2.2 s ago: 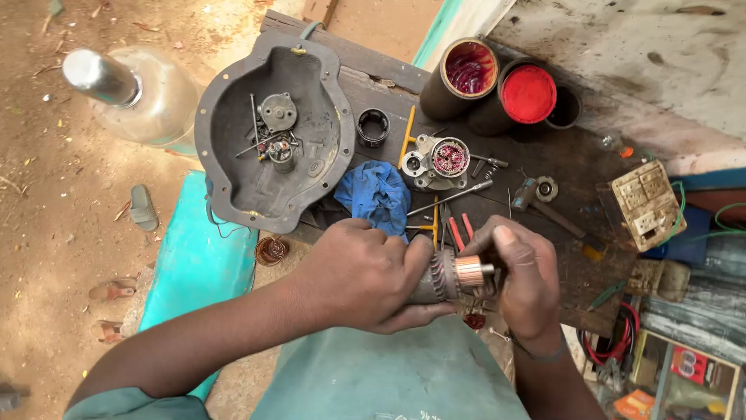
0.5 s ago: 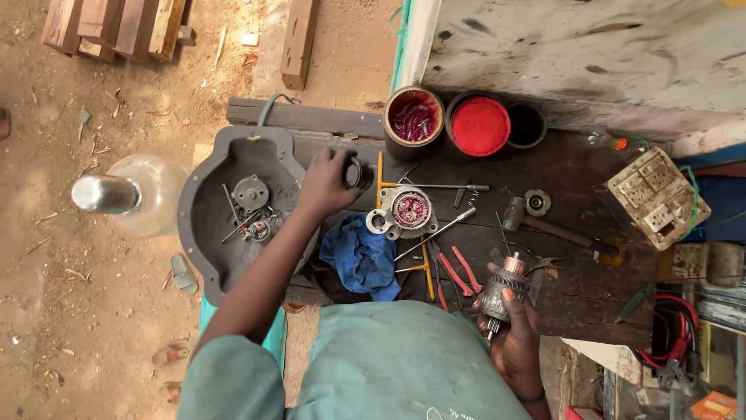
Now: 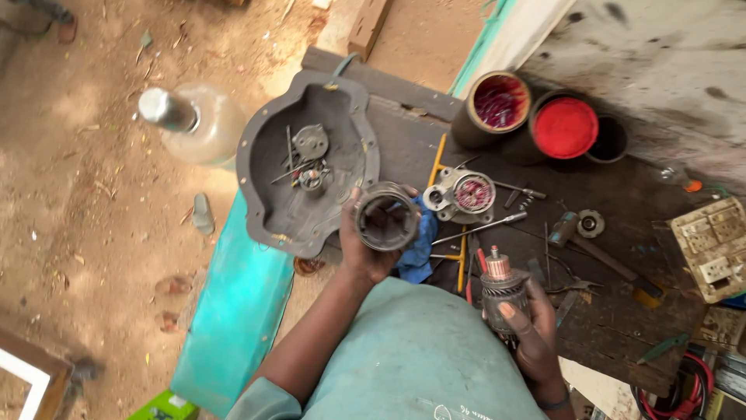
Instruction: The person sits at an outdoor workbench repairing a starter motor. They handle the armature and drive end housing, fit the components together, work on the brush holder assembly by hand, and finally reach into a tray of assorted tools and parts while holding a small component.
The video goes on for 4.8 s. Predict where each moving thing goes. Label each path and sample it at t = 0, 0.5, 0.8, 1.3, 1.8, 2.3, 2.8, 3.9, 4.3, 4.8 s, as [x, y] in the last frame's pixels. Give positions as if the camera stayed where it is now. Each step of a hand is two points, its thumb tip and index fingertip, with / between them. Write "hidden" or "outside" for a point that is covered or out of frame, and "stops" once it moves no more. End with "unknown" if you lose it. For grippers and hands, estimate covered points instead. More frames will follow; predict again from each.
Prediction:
armature with copper commutator: [504, 299] [539, 345] [497, 335] [502, 318] [503, 304] [519, 297] [530, 319] [552, 286] [563, 280] [576, 315]
black cylindrical motor housing: [386, 218] [388, 294] [384, 298] [380, 275] [386, 247] [382, 243] [399, 281] outside outside [611, 356]
left hand: [349, 184]/[410, 192] [366, 244]/[433, 266] [374, 247]/[443, 284] [374, 273]/[436, 230] [339, 238]/[441, 224] [388, 214]/[396, 223] [414, 287]/[400, 239] outside/[625, 346] outside/[671, 355] [590, 378]/[577, 294]
right hand: [508, 305]/[500, 273] [543, 373]/[531, 313] [487, 358]/[494, 304] [501, 338]/[497, 281] [502, 323]/[497, 270] [538, 292]/[512, 280] [553, 308]/[521, 300] [537, 362]/[527, 336] [554, 358]/[545, 334] [623, 360]/[548, 292]

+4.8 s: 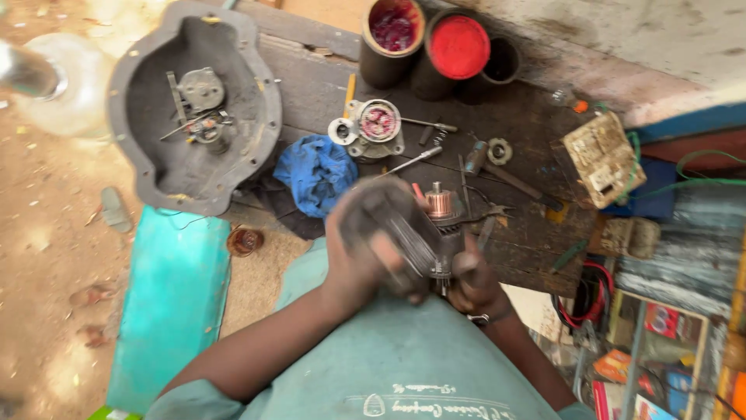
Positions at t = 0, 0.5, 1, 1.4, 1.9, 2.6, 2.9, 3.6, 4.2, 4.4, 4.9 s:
armature with copper commutator: [442, 228] [398, 261] [390, 275] [398, 269] [413, 257] [423, 231] [384, 238] [354, 217] [441, 220] [447, 232] [482, 251]
black cylindrical motor housing: [393, 230] [328, 206] [335, 226] [357, 231] [376, 219] [400, 198] [362, 208] [358, 224] [440, 226] [447, 233] [469, 257]
left hand: [409, 267]/[412, 197] [281, 186]/[344, 178] [298, 217]/[342, 195] [317, 220]/[365, 200] [341, 204]/[383, 190] [370, 177]/[407, 178] [331, 185]/[370, 187] [326, 197]/[367, 199] [402, 170]/[452, 205] [414, 190]/[467, 236] [407, 218]/[452, 239]
right hand: [476, 257]/[423, 214] [389, 297]/[399, 239] [382, 308]/[392, 254] [383, 303]/[397, 247] [388, 290]/[411, 238] [401, 258]/[425, 218] [386, 262]/[404, 238] [404, 208]/[389, 203] [486, 232]/[445, 196] [498, 239]/[455, 187] [503, 287]/[485, 205]

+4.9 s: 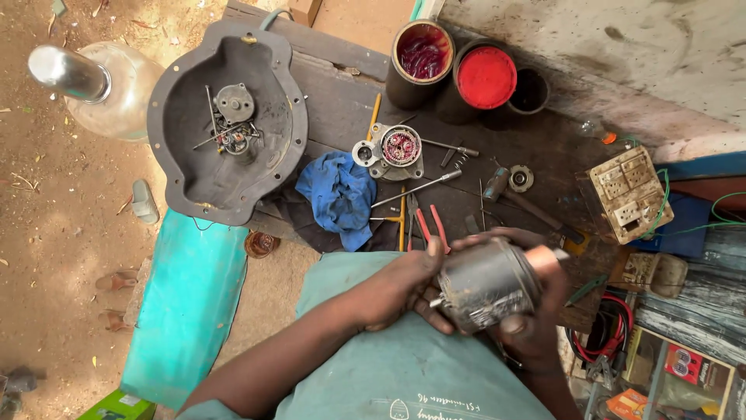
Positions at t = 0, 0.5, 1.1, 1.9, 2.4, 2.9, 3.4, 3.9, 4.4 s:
armature with copper commutator: [501, 280] [438, 290] [438, 288] [420, 241] [410, 240] [542, 302] [483, 320] [438, 277] [422, 271]
black cylindrical motor housing: [487, 285] [435, 286] [413, 266] [393, 228] [392, 227] [328, 220] [347, 202] [399, 211] [400, 235]
left hand: [428, 241]/[471, 264] [405, 218]/[455, 242] [400, 240]/[430, 239] [390, 211]/[383, 197] [377, 191]/[393, 204] [298, 191]/[324, 197] [310, 175]/[359, 176] [382, 187]/[409, 179] [396, 211]/[402, 215]
right hand: [521, 320]/[507, 235] [406, 341]/[468, 238] [414, 325]/[440, 263] [419, 259]/[435, 235] [407, 255]/[424, 248] [629, 294]/[576, 287] [531, 257]/[480, 281] [425, 300]/[453, 234] [404, 274]/[433, 225]

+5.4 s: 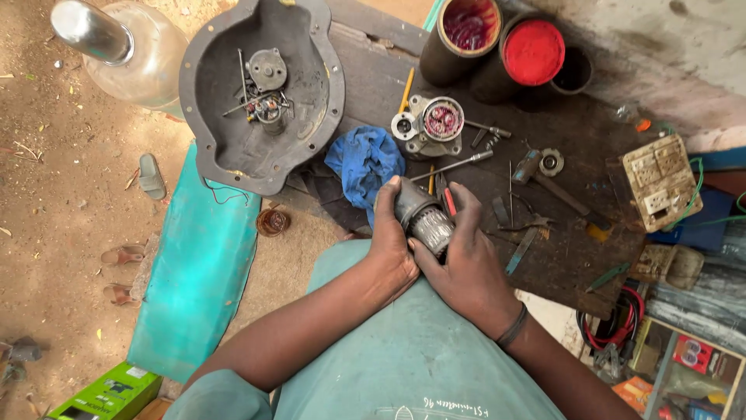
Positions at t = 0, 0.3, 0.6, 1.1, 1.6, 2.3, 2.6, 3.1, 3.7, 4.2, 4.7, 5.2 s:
armature with copper commutator: [432, 229] [428, 233] [427, 236] [416, 195] [437, 205] [468, 199] [487, 206] [408, 226] [375, 206] [323, 185] [300, 190] [301, 182]
black cylindrical motor housing: [414, 207] [417, 211] [423, 225] [422, 216] [440, 223] [469, 210] [487, 216] [400, 225] [371, 203] [321, 175] [298, 180] [299, 173]
left hand: [393, 178]/[415, 191] [397, 180]/[422, 194] [403, 183]/[420, 199] [436, 205]/[420, 184] [471, 226]/[447, 194] [492, 219]/[472, 180] [511, 228]/[490, 180] [372, 206]/[392, 206] [345, 173]/[371, 179] [301, 136]/[332, 152] [281, 147]/[312, 159] [280, 142]/[308, 155]
right hand: [415, 242]/[459, 181] [411, 245]/[451, 186] [418, 257]/[459, 186] [465, 263]/[470, 243] [451, 271]/[458, 218] [471, 248]/[475, 191] [487, 253]/[492, 201] [469, 242]/[457, 231] [423, 218]/[417, 208] [396, 188]/[397, 172] [481, 80]/[489, 20] [491, 78]/[482, 26]

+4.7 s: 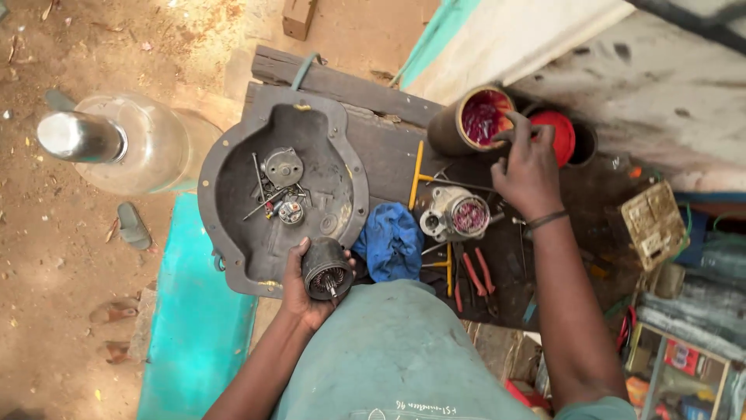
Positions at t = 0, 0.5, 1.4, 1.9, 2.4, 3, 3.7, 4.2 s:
armature with copper commutator: [329, 280] [327, 269] [370, 238] [447, 289] [464, 307] [459, 307] [465, 316] [463, 319]
black cylindrical motor housing: [325, 270] [323, 259] [365, 240] [443, 293] [462, 312] [457, 312] [464, 320] [462, 323]
left hand: [304, 239]/[335, 243] [300, 232]/[328, 236] [320, 218]/[367, 220] [409, 272]/[454, 275] [425, 297]/[470, 295] [420, 304]/[463, 294] [427, 306]/[470, 303] [427, 304]/[476, 303]
right hand: [501, 160]/[510, 109] [508, 154]/[500, 108] [503, 280]/[503, 193] [496, 378]/[541, 328] [517, 381]/[518, 347] [510, 384]/[534, 349] [518, 367]/[559, 348] [515, 370]/[564, 389]

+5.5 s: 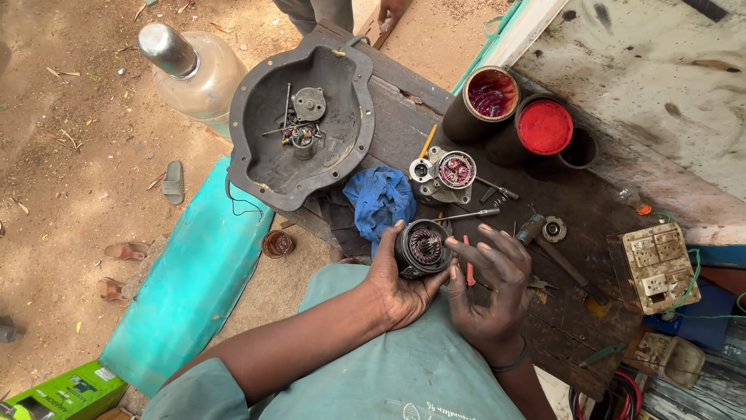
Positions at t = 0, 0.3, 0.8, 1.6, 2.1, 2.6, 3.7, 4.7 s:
armature with copper commutator: [427, 245] [427, 245] [431, 247] [396, 247] [321, 247] [277, 214] [225, 228] [284, 182]
black cylindrical motor housing: [423, 249] [424, 249] [427, 249] [394, 249] [320, 249] [275, 217] [225, 230] [282, 185]
blue rag: [380, 202] [380, 202] [380, 202] [386, 189] [392, 210] [396, 229] stops
left hand: [397, 221]/[439, 241] [399, 220]/[438, 237] [404, 219]/[441, 239] [372, 225]/[407, 235] [292, 232]/[330, 233] [249, 203]/[285, 205] [197, 221]/[232, 213] [258, 171]/[289, 173]
right hand: [452, 264]/[479, 248] [451, 263]/[487, 233] [463, 262]/[502, 213] [390, 234]/[390, 195] [380, 209]/[374, 201] [340, 164]/[350, 152] [323, 152]/[328, 121] [321, 132]/[318, 131]

